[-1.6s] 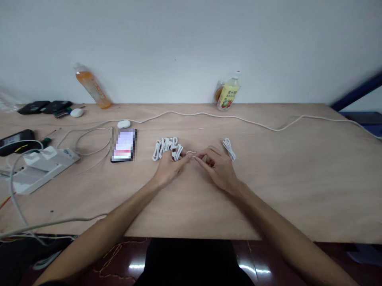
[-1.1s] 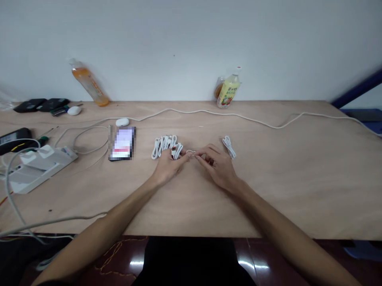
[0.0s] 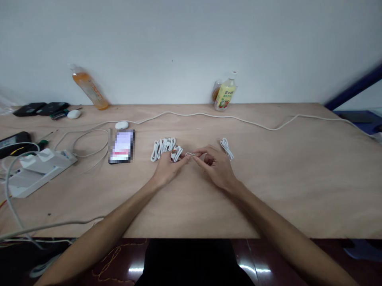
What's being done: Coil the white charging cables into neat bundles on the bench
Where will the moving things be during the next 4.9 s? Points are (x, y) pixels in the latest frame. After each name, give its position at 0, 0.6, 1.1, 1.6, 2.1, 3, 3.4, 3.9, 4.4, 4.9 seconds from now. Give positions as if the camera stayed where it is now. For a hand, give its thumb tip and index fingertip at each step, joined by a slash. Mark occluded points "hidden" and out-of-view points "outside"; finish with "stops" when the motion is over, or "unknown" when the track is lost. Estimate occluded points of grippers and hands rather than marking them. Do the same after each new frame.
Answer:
white twist tie: (190, 154) (192, 155) (192, 156) (190, 158) (191, 161) (192, 159) (190, 159) stops
right hand: (192, 156)/(191, 155) (194, 155)/(193, 160) (193, 156)/(197, 162) (193, 157)/(190, 161) (193, 158)/(189, 158) (194, 155)/(194, 158) (193, 156)/(192, 161) stops

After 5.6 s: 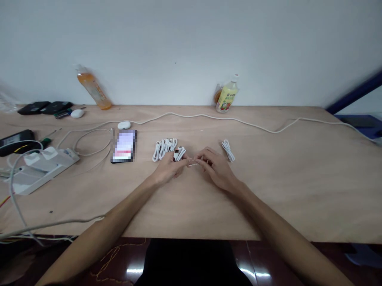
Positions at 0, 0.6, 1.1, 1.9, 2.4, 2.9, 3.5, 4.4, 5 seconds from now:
white twist tie: (193, 164) (193, 160) (193, 162) (193, 155) (193, 156) (194, 158) (193, 156) (193, 154) (198, 153)
left hand: (195, 159)/(190, 164) (194, 157)/(190, 162) (195, 157)/(190, 164) (192, 153)/(189, 159) (200, 157)/(191, 165) (196, 153)/(190, 161) (197, 155)/(191, 160) (196, 155)/(189, 161) (191, 150)/(189, 152)
right hand: (195, 157)/(194, 163) (193, 157)/(195, 162) (192, 158)/(197, 163) (194, 155)/(195, 161) (193, 154)/(195, 161) (195, 154)/(198, 160) (191, 158)/(197, 163) (192, 156)/(195, 161) (199, 151)/(201, 159)

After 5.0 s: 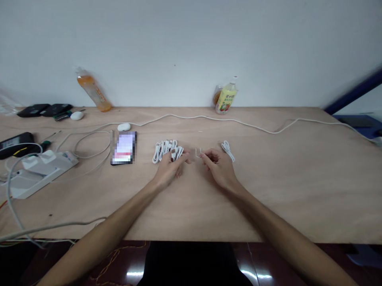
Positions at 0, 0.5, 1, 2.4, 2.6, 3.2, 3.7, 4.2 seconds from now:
white coiled charging cable: (177, 153) (182, 158) (183, 159) (191, 161) (193, 163) (194, 165) (198, 169) (195, 166)
left hand: (191, 152)/(189, 153) (190, 148)/(191, 152) (187, 155)/(191, 151) (199, 160)/(199, 146) (201, 161)/(200, 145) (197, 158)/(197, 150) (199, 164)/(201, 151) (197, 157)/(201, 155)
right hand: (199, 152)/(201, 161) (204, 154)/(206, 160) (206, 154)/(206, 158) (193, 157)/(195, 163) (193, 157)/(198, 162) (193, 158)/(193, 156) (192, 158)/(195, 160) (193, 156)/(194, 163)

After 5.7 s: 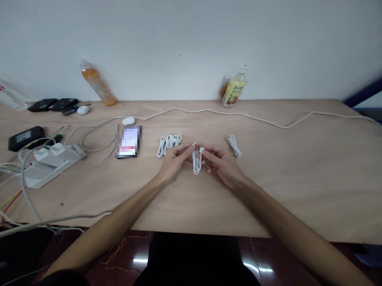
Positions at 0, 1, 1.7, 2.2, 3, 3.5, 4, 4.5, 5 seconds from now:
left hand: (198, 147)/(200, 147) (199, 149)/(205, 154) stops
right hand: (199, 153)/(195, 152) (201, 151)/(198, 158) stops

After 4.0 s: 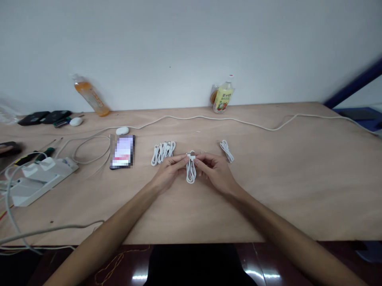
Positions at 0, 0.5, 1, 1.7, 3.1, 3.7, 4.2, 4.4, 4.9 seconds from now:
right hand: (191, 158)/(192, 165) (191, 159)/(193, 165) (191, 159)/(193, 165) (190, 159)/(189, 164) (195, 157)/(203, 159) (194, 158)/(197, 161) stops

